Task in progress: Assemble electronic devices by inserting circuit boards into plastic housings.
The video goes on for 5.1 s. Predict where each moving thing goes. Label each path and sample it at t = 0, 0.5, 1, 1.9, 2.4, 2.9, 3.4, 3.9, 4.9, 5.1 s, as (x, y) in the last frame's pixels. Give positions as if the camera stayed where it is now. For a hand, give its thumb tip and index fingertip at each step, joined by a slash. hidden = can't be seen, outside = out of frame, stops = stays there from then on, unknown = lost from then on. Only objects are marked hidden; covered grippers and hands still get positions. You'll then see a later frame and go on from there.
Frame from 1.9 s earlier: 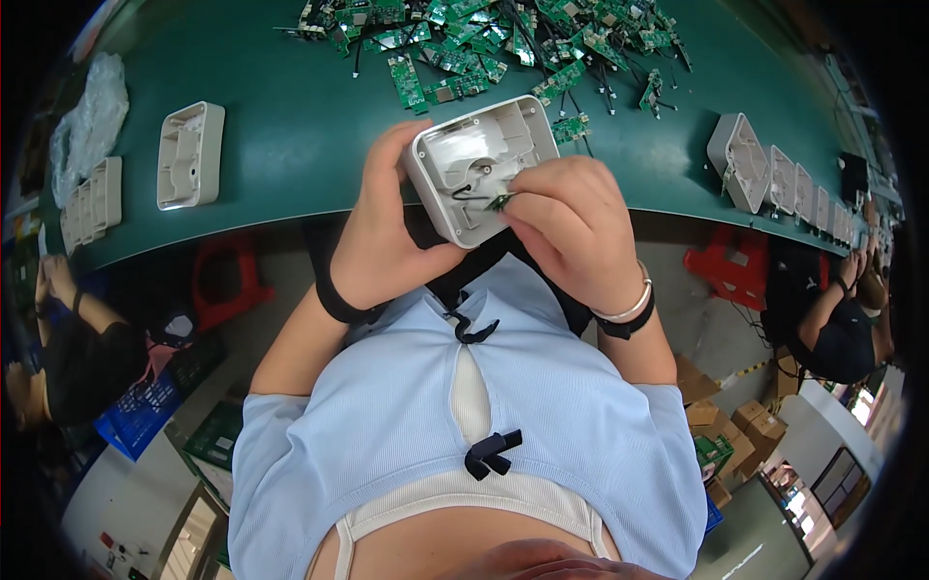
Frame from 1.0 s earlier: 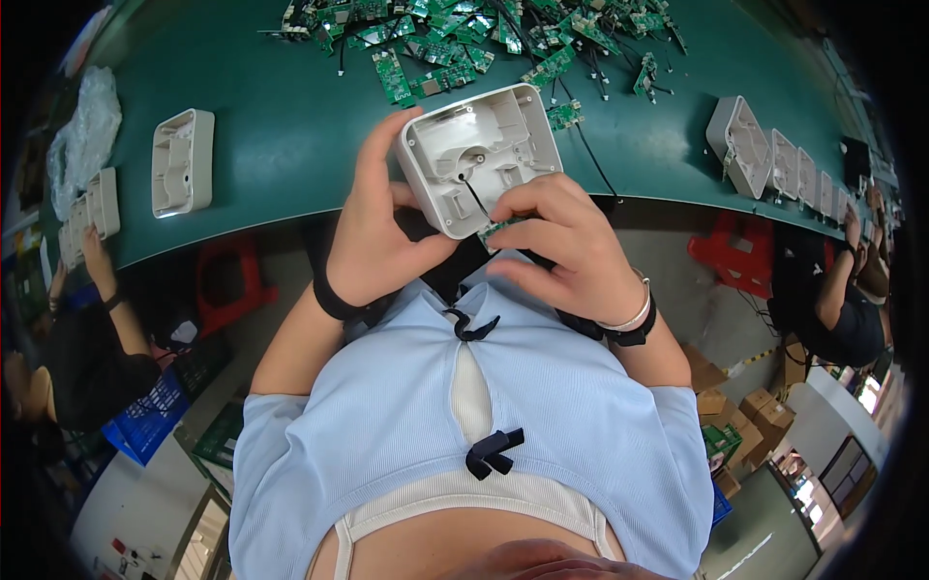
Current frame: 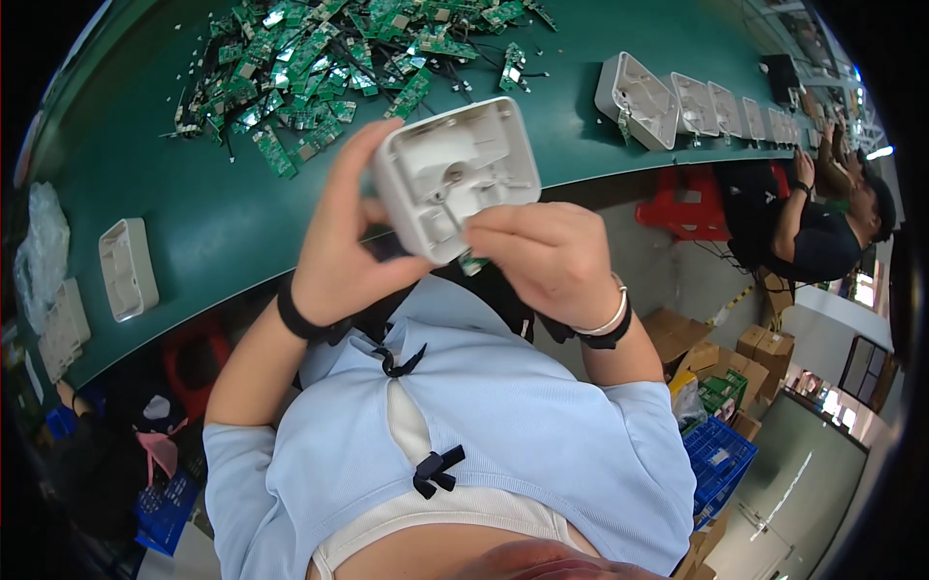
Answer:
white plastic housing: (457, 177) (540, 116) (538, 119) (602, 103) (632, 107) stops
green circuit board with black wire: (472, 262) (555, 171) (542, 174) (614, 148) (644, 151) stops
white plastic housing: (128, 268) (128, 268) (128, 268) (128, 268) (128, 268) (128, 268) (128, 268) (230, 234) (290, 237) (294, 233)
green circuit board with black wire: (417, 146) (417, 146) (417, 146) (417, 146) (417, 146) (417, 146) (394, 153) (373, 161) (333, 172) (343, 162)
white plastic housing: (637, 100) (640, 95) (620, 92) (668, 97) (684, 97) stops
left hand: (436, 252)/(384, 117) (511, 168)/(493, 56) (503, 172)/(478, 75) (436, 211)/(444, 148) (395, 196)/(382, 148) (385, 198)/(365, 144) (166, 283)/(100, 309) (260, 289)/(158, 258) (321, 293)/(233, 220) (323, 294)/(236, 217)
right hand: (496, 249)/(478, 238) (605, 124)/(606, 115) (604, 125)/(607, 121) (653, 115)/(655, 114) (669, 108)/(679, 105) (486, 206)/(493, 193) (507, 113)/(496, 107) (417, 158)/(411, 148) (324, 261)/(327, 255) (333, 247)/(333, 240)

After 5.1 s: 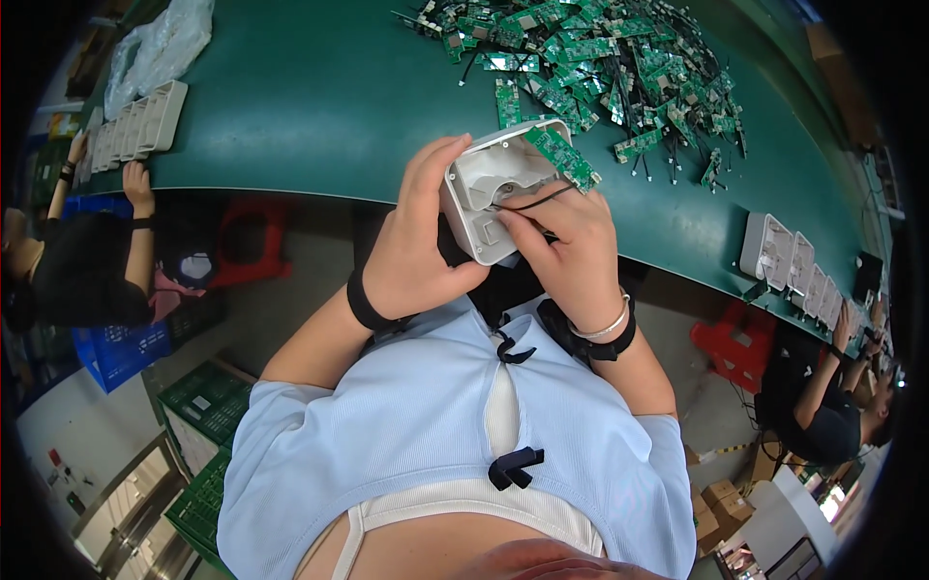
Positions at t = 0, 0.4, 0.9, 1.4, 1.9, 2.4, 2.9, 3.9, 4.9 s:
white plastic housing: (507, 188) (507, 185) (499, 179) (502, 185) (498, 179) (491, 177) (583, 202) (721, 232) (728, 222)
green circuit board with black wire: (562, 157) (560, 150) (551, 210) (519, 248) (505, 251) (484, 257) (556, 281) (709, 285) hidden
left hand: (480, 255)/(462, 136) (471, 246)/(460, 131) (472, 243)/(452, 135) (482, 249)/(447, 136) (475, 245)/(439, 134) (467, 246)/(432, 131) (537, 265)/(535, 136) (665, 161)/(689, 132) (515, 113)/(516, 82)
right hand: (514, 221)/(522, 215) (573, 194)/(586, 173) (553, 245)/(543, 220) (527, 276)/(520, 256) (517, 263)/(519, 241) (496, 251)/(498, 229) (576, 293)/(572, 273) (708, 294)/(708, 271) (697, 265)/(699, 250)

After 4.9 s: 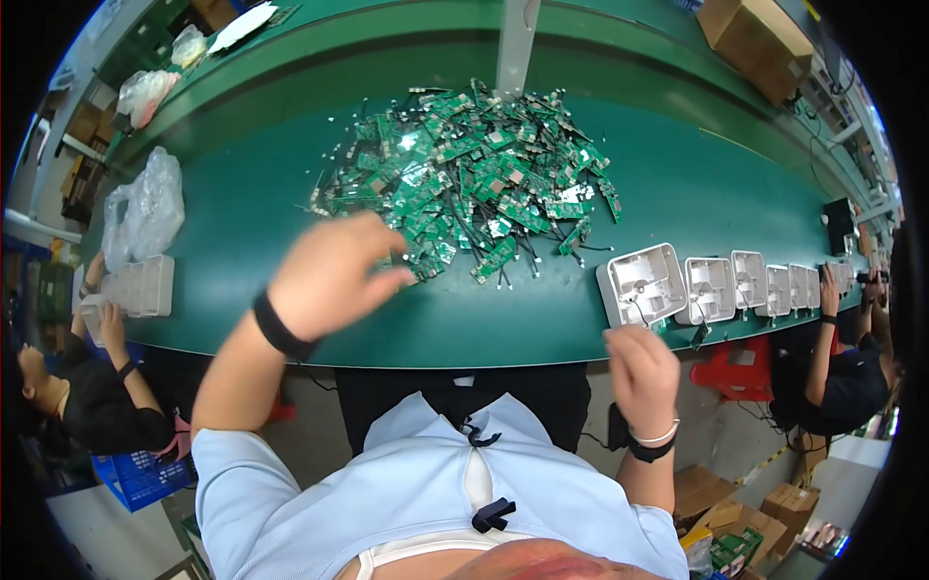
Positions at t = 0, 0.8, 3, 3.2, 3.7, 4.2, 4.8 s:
green circuit board with black wire: hidden hidden (415, 270) (387, 287) (439, 284) (486, 281) (442, 303)
left hand: (405, 283)/(402, 254) (403, 97)/(403, 95) (387, 289)/(385, 269) (376, 312)/(364, 292) (336, 326)/(319, 301) (301, 315)/(280, 293) (315, 310)/(295, 293)
right hand: (617, 346)/(612, 333) (499, 358)/(490, 343) (447, 338)/(429, 335) (446, 352)/(434, 356) (479, 303)/(469, 289) (482, 317)/(475, 310) (471, 332)/(463, 324)

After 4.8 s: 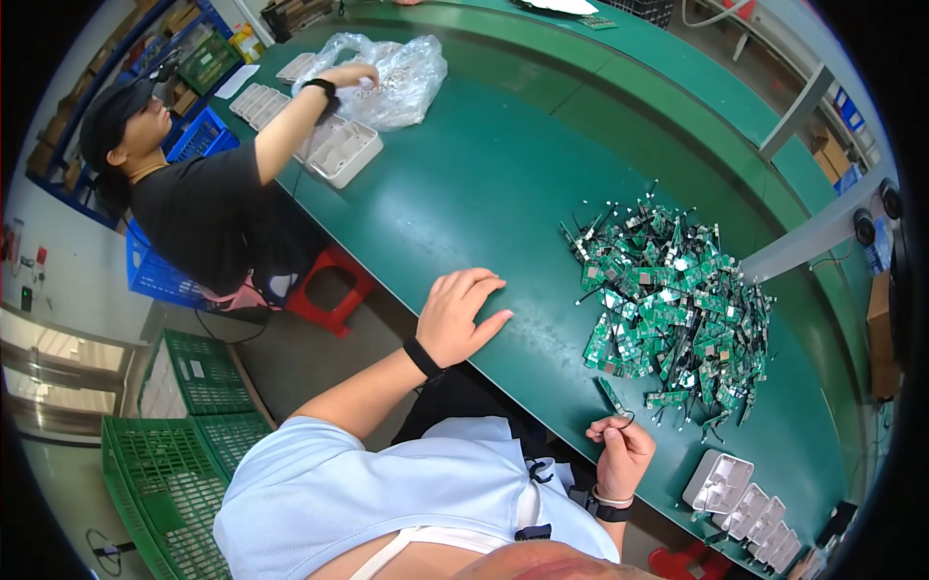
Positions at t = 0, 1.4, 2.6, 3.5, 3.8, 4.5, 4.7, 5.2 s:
green circuit board with black wire: (605, 393) (617, 391) (613, 391) (617, 387) (618, 385) (523, 402) (494, 384) (454, 344)
left hand: (505, 314)/(500, 285) (500, 315)/(499, 303) (492, 314)/(492, 304) (473, 294)/(475, 284) (475, 301)/(479, 282) (543, 369)/(558, 357) (515, 312)/(537, 320) (468, 276)/(489, 276)
right hand: (608, 430)/(609, 420) (609, 433)/(610, 423) (606, 428)/(604, 421) (584, 418)/(583, 403) (585, 408)/(580, 398) (702, 480)/(718, 478) (734, 497)/(741, 505) (722, 504)/(725, 507)

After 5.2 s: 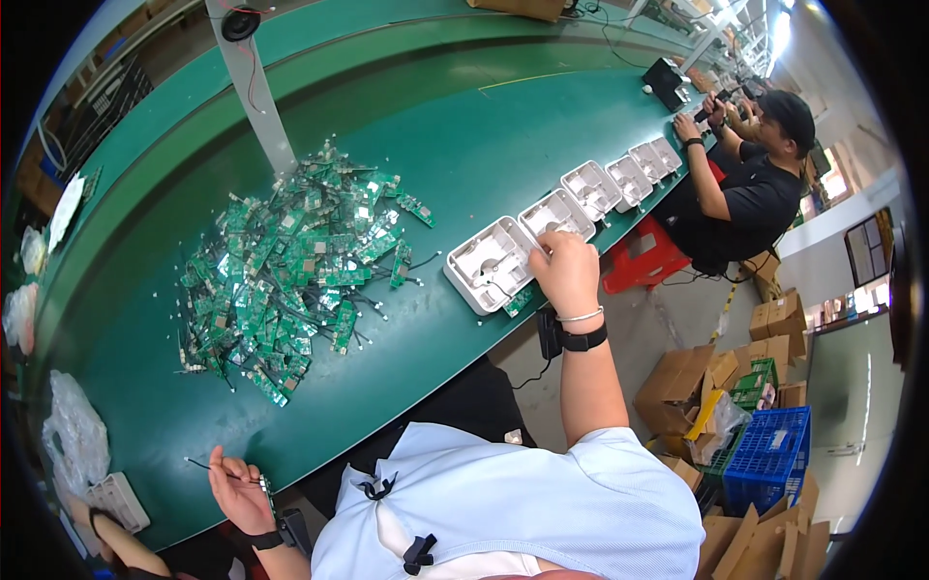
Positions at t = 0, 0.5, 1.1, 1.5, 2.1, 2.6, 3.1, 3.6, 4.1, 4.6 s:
white plastic housing: (556, 220) (579, 208) (584, 197) stops
white plastic housing: (492, 264) (523, 248) (533, 233) (543, 236) stops
green circuit board with black wire: (518, 302) (547, 283) (555, 269) (560, 270) (569, 273) stops
green circuit board with black wire: (267, 493) (267, 492) (267, 491) (271, 487) hidden hidden hidden (348, 333) (357, 323) (354, 336)
left hand: (211, 463)/(216, 443) (213, 462)/(219, 442) (214, 458)/(221, 438) (218, 459)/(226, 438) (293, 451)/(290, 427) (314, 459)/(310, 431) (256, 475)/(222, 451) (273, 457)/(242, 441) (185, 477)/(148, 481) (163, 486)/(129, 493)
right hand: (537, 251)/(544, 247) (565, 234)/(565, 226) (573, 222)/(567, 211) (556, 217)/(556, 203) (309, 460)/(324, 466) (329, 448)/(335, 462) (365, 356)/(346, 359) (367, 358)/(357, 350) (377, 360)/(371, 357) (372, 373)/(368, 368)

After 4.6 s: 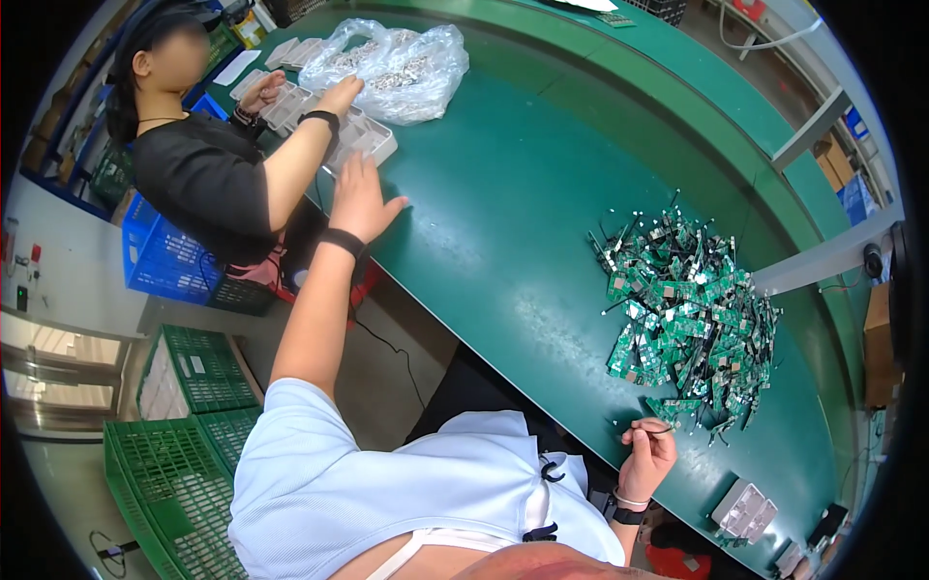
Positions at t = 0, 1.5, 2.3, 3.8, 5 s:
green circuit board with black wire: (666, 407) (663, 408) (662, 410) (648, 408) (638, 403)
white plastic housing: (364, 145) (364, 145) (364, 145) (584, 382) (598, 429)
white plastic housing: (332, 130) (332, 130) (332, 130) (550, 300) (545, 301)
left hand: (400, 199)/(369, 154) (428, 258)/(416, 204) (436, 254)/(423, 218) (551, 404)/(550, 342) (548, 438)/(566, 369)
right hand: (638, 431)/(642, 427) (631, 432)/(636, 428) (628, 431)/(632, 428) (616, 429)/(619, 423) (588, 416)/(594, 410)

